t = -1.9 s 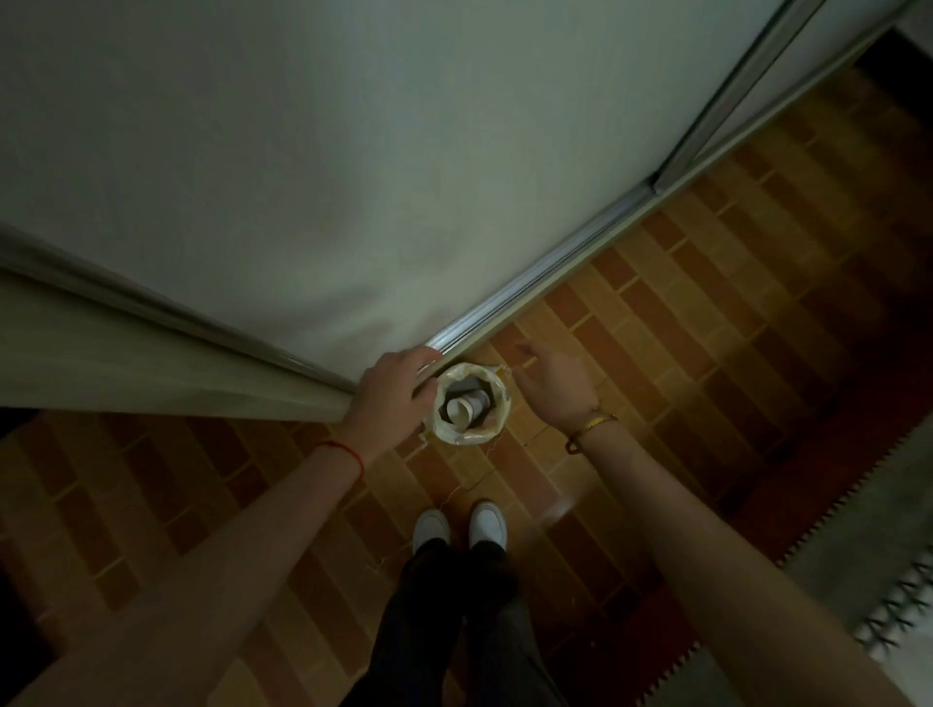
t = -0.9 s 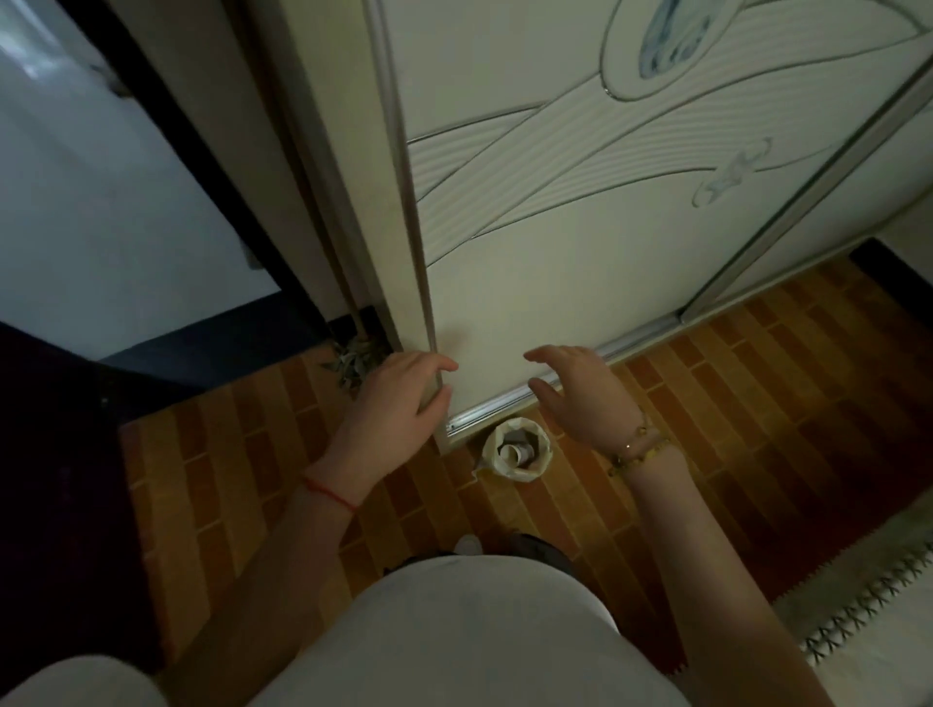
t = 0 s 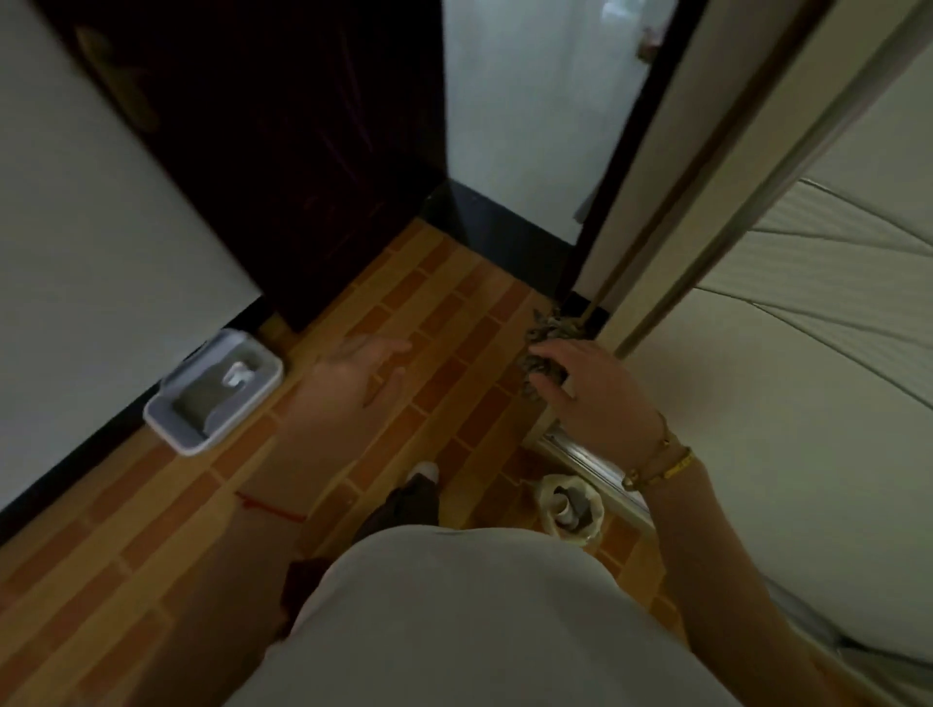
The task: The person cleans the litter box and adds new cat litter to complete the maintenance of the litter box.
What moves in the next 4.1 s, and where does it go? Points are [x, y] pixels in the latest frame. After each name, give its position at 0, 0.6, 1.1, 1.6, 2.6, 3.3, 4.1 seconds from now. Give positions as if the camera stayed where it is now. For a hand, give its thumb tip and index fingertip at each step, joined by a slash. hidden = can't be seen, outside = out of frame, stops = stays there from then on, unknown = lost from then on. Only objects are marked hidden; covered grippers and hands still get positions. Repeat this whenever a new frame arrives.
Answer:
left hand: [404, 365]/[412, 344] [122, 449]/[123, 420] outside outside outside outside outside
right hand: [533, 370]/[529, 343] [265, 361]/[255, 340] [28, 325]/[19, 310] outside outside outside [4, 411]/[11, 402]

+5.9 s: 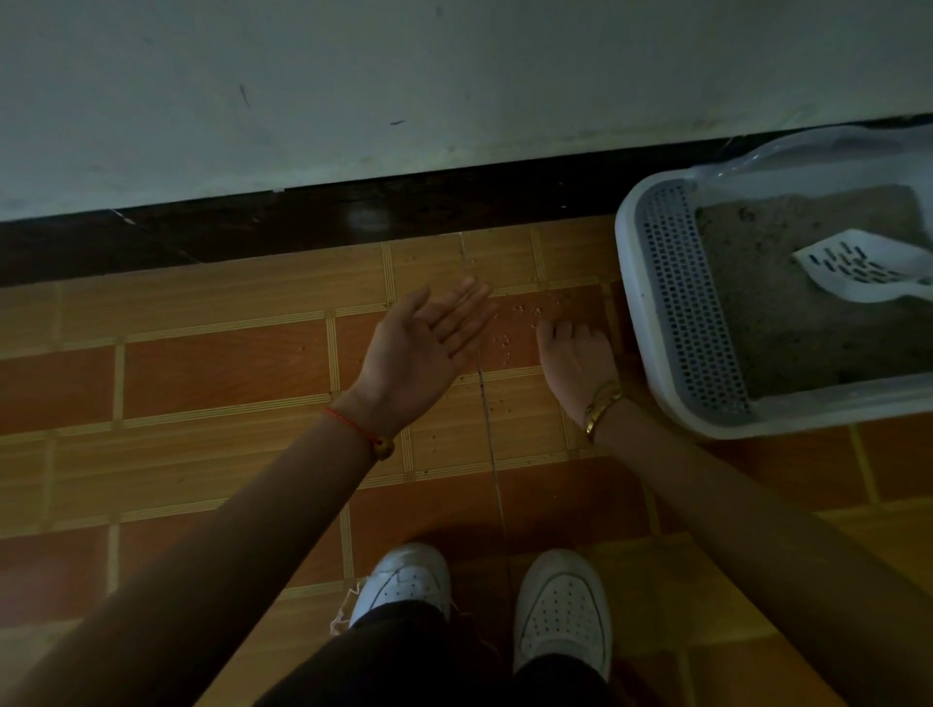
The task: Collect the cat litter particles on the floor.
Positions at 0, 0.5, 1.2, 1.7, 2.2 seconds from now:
left hand: [435, 291]/[477, 290] [439, 315]/[482, 312] [423, 307]/[466, 287] [422, 310]/[467, 293] [441, 318]/[490, 305]
right hand: [560, 353]/[563, 347] [485, 333]/[486, 337] [520, 302]/[542, 291] [539, 310]/[544, 305] [477, 326]/[477, 317]

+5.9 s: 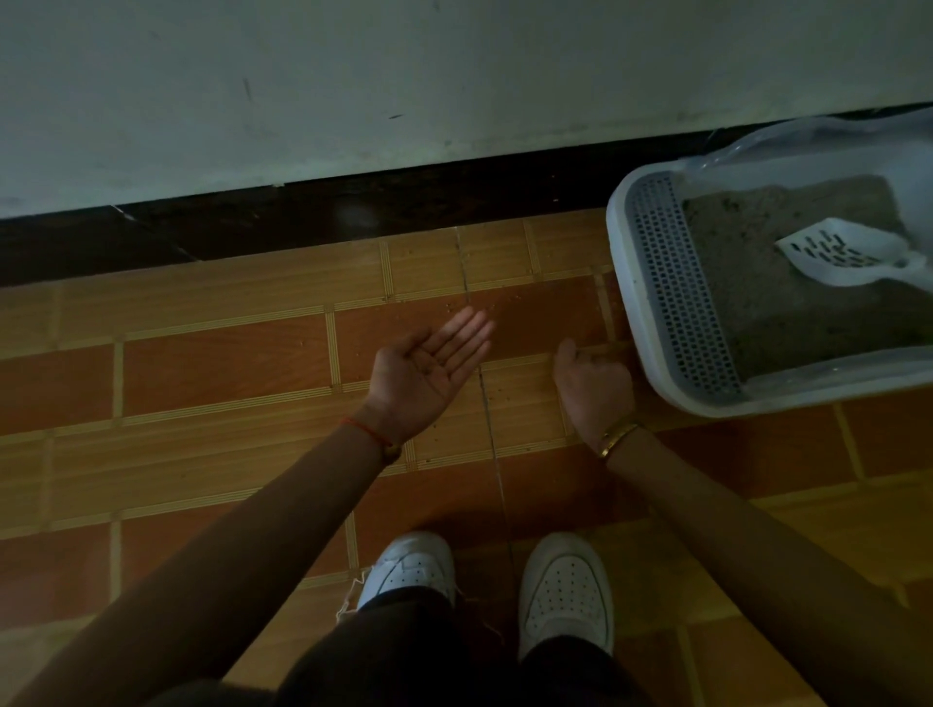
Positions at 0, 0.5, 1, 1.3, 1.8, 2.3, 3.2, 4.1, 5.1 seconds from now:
cat litter particles: [433, 372] [420, 373] [394, 371] [398, 367] [406, 361] [403, 368] [402, 367] [426, 373] [456, 373]
left hand: [438, 331]/[484, 320] [422, 330]/[469, 319] [399, 328]/[443, 313] [404, 326]/[448, 313] [411, 316]/[452, 302] [408, 325]/[450, 309] [410, 324]/[451, 309] [431, 328]/[479, 319] [470, 329]/[522, 324]
right hand: [566, 379]/[575, 374] [485, 314]/[491, 314] [478, 307]/[479, 285] [486, 309]/[481, 296] [467, 302]/[472, 298] [522, 297]/[516, 278] [476, 393]/[502, 376] [452, 351]/[464, 350] [546, 449]/[560, 454]

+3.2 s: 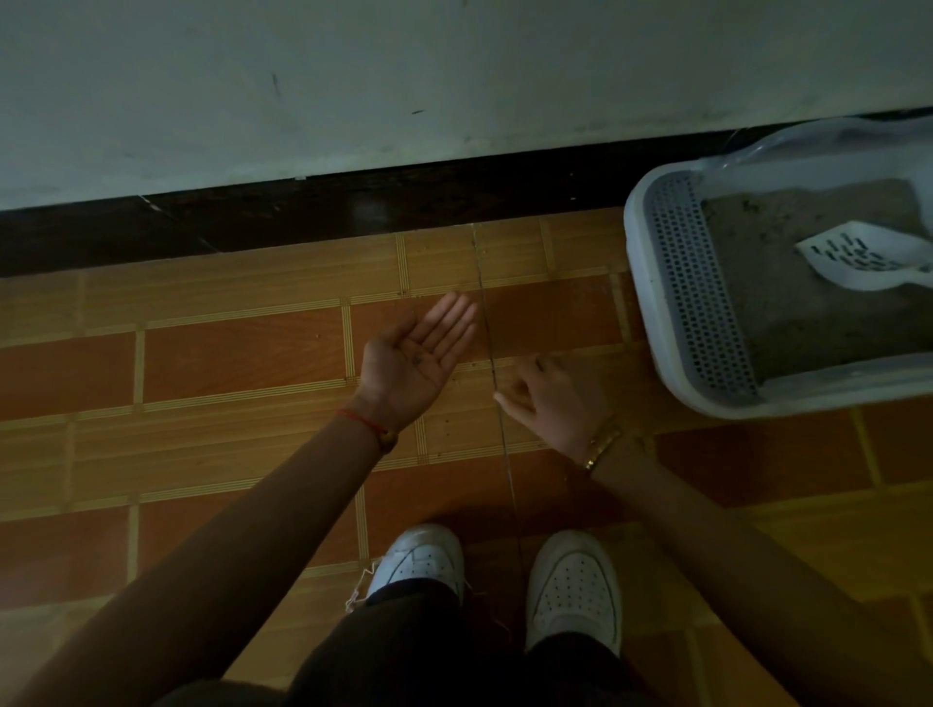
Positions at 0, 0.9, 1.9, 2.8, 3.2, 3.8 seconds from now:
cat litter particles: [417, 360] [441, 367] [471, 368] [377, 345] [372, 352] [382, 363]
left hand: [426, 318]/[467, 304] [447, 322]/[494, 315] [486, 324]/[538, 320] [379, 302]/[421, 280] [372, 314]/[414, 294] [385, 323]/[427, 308]
right hand: [490, 389]/[515, 373] [469, 345]/[480, 345] [558, 446]/[572, 452] [471, 366]/[488, 335] [476, 364]/[462, 339] [407, 345]/[416, 327]

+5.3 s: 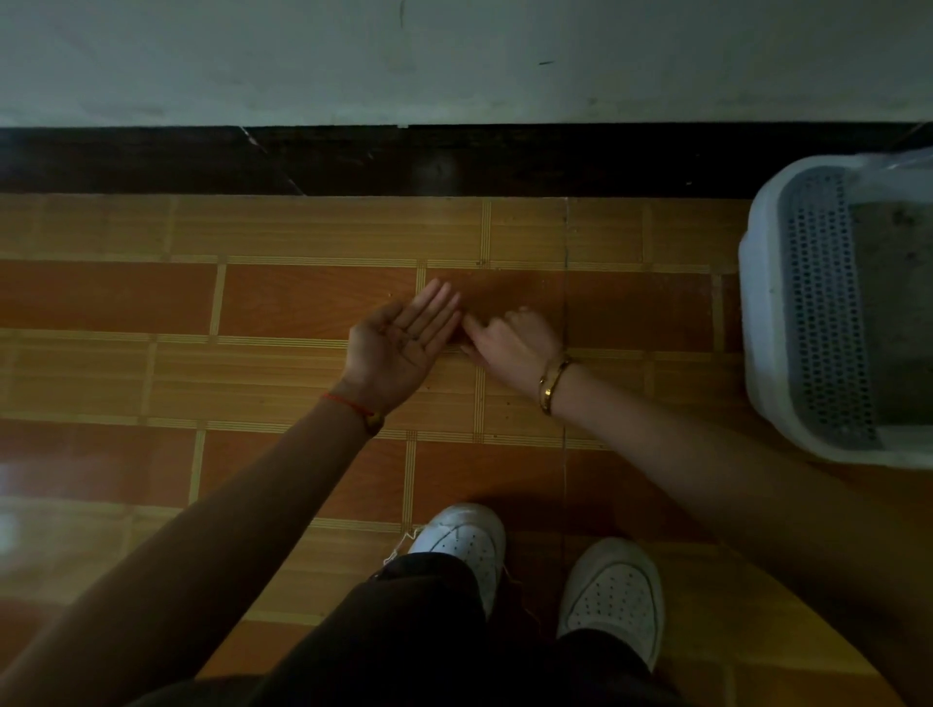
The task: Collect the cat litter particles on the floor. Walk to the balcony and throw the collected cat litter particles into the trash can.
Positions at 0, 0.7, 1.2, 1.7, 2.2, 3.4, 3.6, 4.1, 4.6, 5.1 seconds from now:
cat litter particles: [404, 344] [438, 324] [491, 294] [587, 168] hidden hidden hidden hidden hidden hidden
left hand: [411, 305]/[450, 291] [438, 288]/[488, 272] [498, 246]/[561, 227] [606, 101]/[699, 75] unknown
right hand: [461, 333]/[465, 310] [461, 307]/[465, 303] [568, 233]/[598, 205] [674, 103]/[636, 91] unknown

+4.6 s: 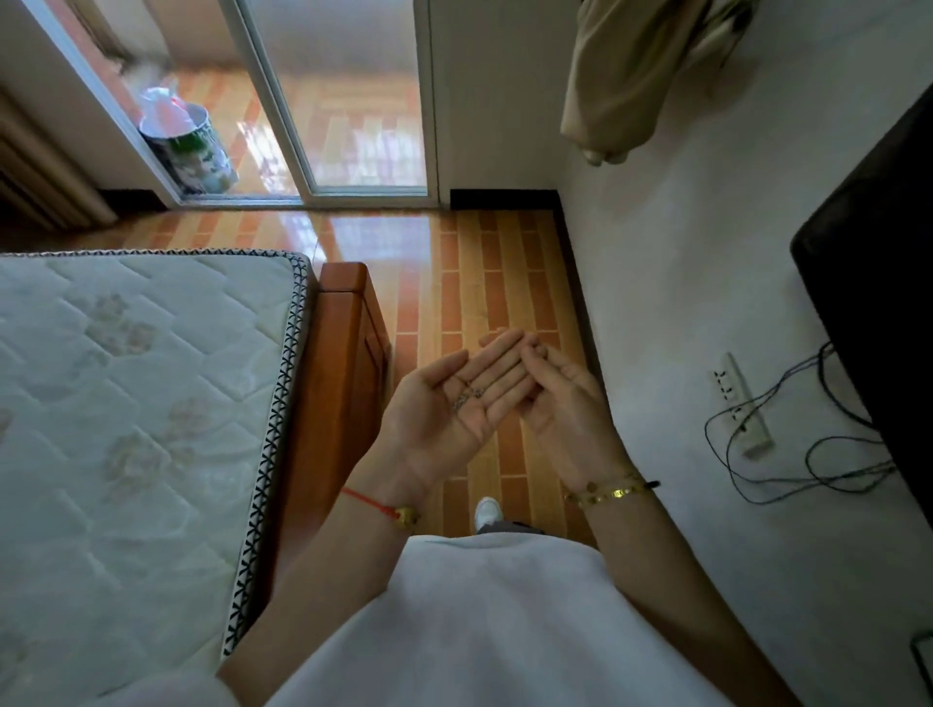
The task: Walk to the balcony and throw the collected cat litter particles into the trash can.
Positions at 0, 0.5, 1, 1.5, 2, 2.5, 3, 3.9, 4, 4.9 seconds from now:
cat litter particles: [465, 396] [461, 223] [406, 88] [370, 28] outside outside outside outside outside outside
left hand: [471, 359]/[521, 350] [463, 191]/[497, 183] [408, 61]/[433, 58] [371, 9]/[393, 1] outside outside outside outside outside outside
right hand: [526, 351]/[500, 334] [501, 172]/[481, 168] [434, 41]/[420, 43] outside/[380, 1] outside outside outside outside outside outside

